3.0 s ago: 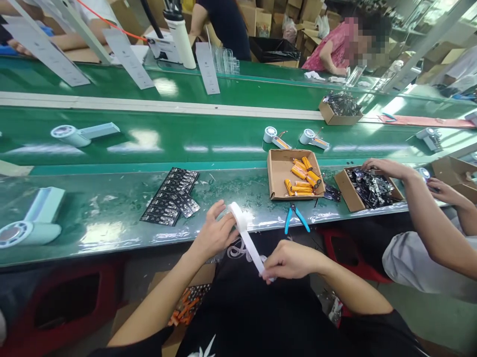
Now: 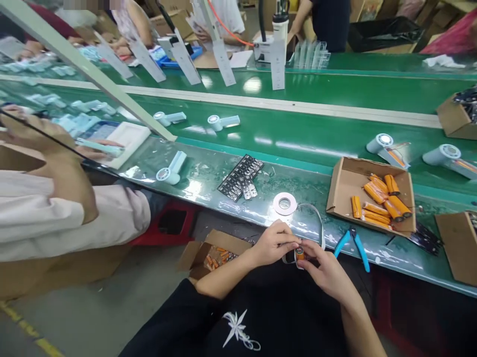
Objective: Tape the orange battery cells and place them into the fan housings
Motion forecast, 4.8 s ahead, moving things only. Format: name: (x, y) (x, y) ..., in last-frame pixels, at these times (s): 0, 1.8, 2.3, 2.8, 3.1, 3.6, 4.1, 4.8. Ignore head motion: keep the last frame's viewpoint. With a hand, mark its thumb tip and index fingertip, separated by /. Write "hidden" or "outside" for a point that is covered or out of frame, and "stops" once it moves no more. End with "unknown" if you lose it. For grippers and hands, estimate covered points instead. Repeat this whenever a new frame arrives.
orange battery cell: (300, 257) hidden hidden (333, 155) (329, 158) (333, 157) (346, 141) (353, 145)
light blue fan housing: (222, 122) (306, 133) (321, 143) (325, 143) (329, 145) (333, 144) (334, 145) (340, 146)
left hand: (299, 248)/(301, 243) (291, 135)/(298, 138) (305, 143)/(311, 145) (311, 145)/(312, 147) (316, 145)/(317, 148) (322, 149)/(324, 148) (331, 141)/(333, 141) (343, 145)/(340, 140)

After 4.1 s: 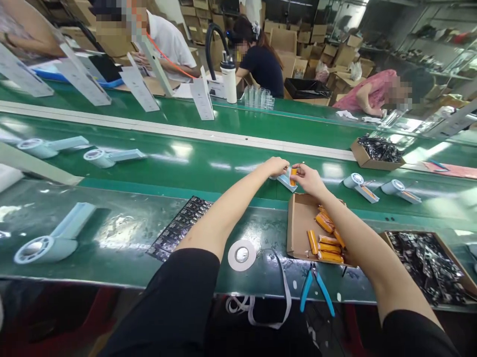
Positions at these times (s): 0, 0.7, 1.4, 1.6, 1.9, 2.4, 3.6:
white tape roll: (242, 255) (242, 255) (242, 255) (244, 255) (259, 267) (227, 255) (267, 280)
orange battery cell: (294, 177) (302, 183) (313, 192) (326, 220) stops
light blue fan housing: (285, 178) (290, 180) (298, 183) (303, 189) stops
left hand: (283, 172)/(284, 172) (293, 176)/(290, 171) (284, 190)/(285, 182) (237, 261)/(243, 249) (245, 276)/(250, 277) (222, 273)/(231, 261) (248, 298)/(253, 297)
right hand: (291, 176)/(289, 169) (296, 184)/(292, 177) (312, 193)/(305, 185) (332, 290)/(323, 284) (287, 307)/(287, 272) (286, 302)/(280, 288) (280, 302)/(279, 276)

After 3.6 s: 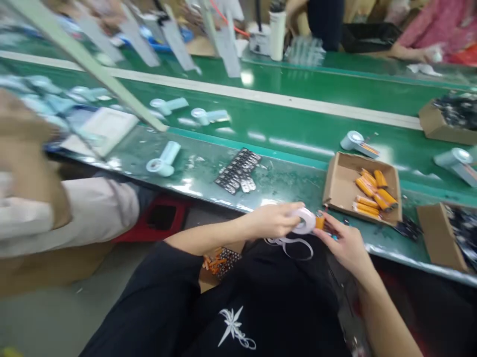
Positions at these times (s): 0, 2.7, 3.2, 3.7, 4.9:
white tape roll: (302, 220) (289, 199) stops
orange battery cell: (320, 222) hidden hidden (384, 149) (384, 149)
light blue fan housing: (207, 116) hidden (373, 142) stops

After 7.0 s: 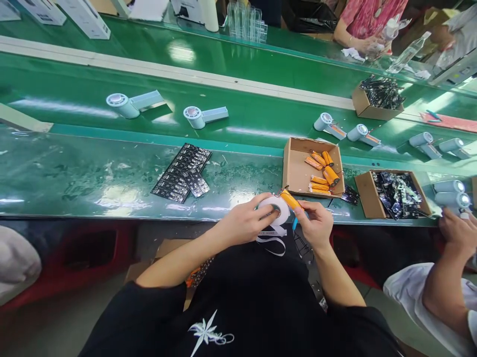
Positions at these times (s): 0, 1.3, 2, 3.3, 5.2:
white tape roll: (274, 210) (249, 189) (249, 189) (249, 189) hidden
orange battery cell: (290, 200) (294, 243) (279, 250) (308, 115) (331, 136)
light blue fan housing: (203, 116) (203, 116) (203, 116) (282, 129) (320, 131)
left hand: (262, 219)/(279, 212) (261, 220)/(268, 208) (266, 233)/(272, 237) (279, 125)/(278, 127) unknown
right hand: (296, 206)/(297, 205) (278, 248)/(275, 232) (261, 253)/(259, 241) (301, 125)/(300, 108) (294, 230)/(291, 221)

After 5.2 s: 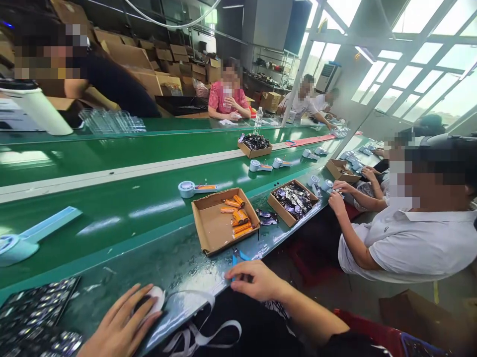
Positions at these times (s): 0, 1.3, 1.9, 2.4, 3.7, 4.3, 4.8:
white tape roll: hidden (145, 314) (162, 308) (173, 301) (197, 324) (199, 303) (195, 289)
orange battery cell: hidden hidden hidden hidden (200, 305) (206, 290) (216, 263)
right hand: (225, 290)/(221, 282) (232, 215)/(222, 207) (233, 217)/(231, 216) (231, 211)/(229, 207) (216, 299)/(196, 313) (210, 298)/(201, 282) (216, 270)/(234, 237)

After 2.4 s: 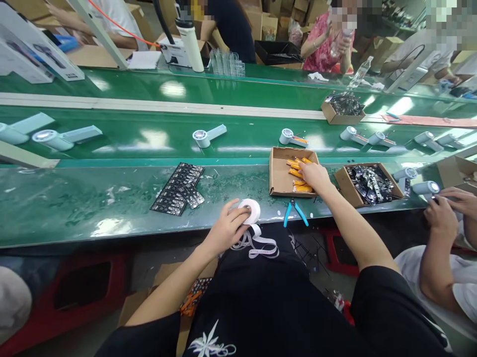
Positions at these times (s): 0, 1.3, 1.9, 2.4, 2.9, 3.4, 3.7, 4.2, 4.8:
white tape roll: (250, 211) (263, 234) (265, 222) (266, 212) (286, 233) (233, 193) stops
orange battery cell: hidden (274, 221) (275, 215) (287, 202) (304, 179) (319, 193) (328, 183) (283, 120) (274, 124)
light blue fan housing: (207, 136) (207, 136) (207, 136) (207, 136) (207, 136) (207, 136) (247, 133) (263, 138) (268, 140)
left hand: (246, 222)/(251, 218) (253, 237)/(261, 239) (254, 228)/(263, 235) (263, 219)/(269, 215) (279, 239)/(282, 239) (241, 174)/(241, 165) (245, 141)/(243, 137) (254, 141)/(257, 143) (261, 143)/(262, 143)
right hand: (299, 171)/(298, 167) (279, 226)/(268, 225) (275, 223)/(269, 210) (283, 207)/(303, 191) (294, 185)/(323, 160) (312, 198)/(336, 180) (321, 190)/(337, 175) (278, 130)/(281, 112) (270, 133)/(273, 119)

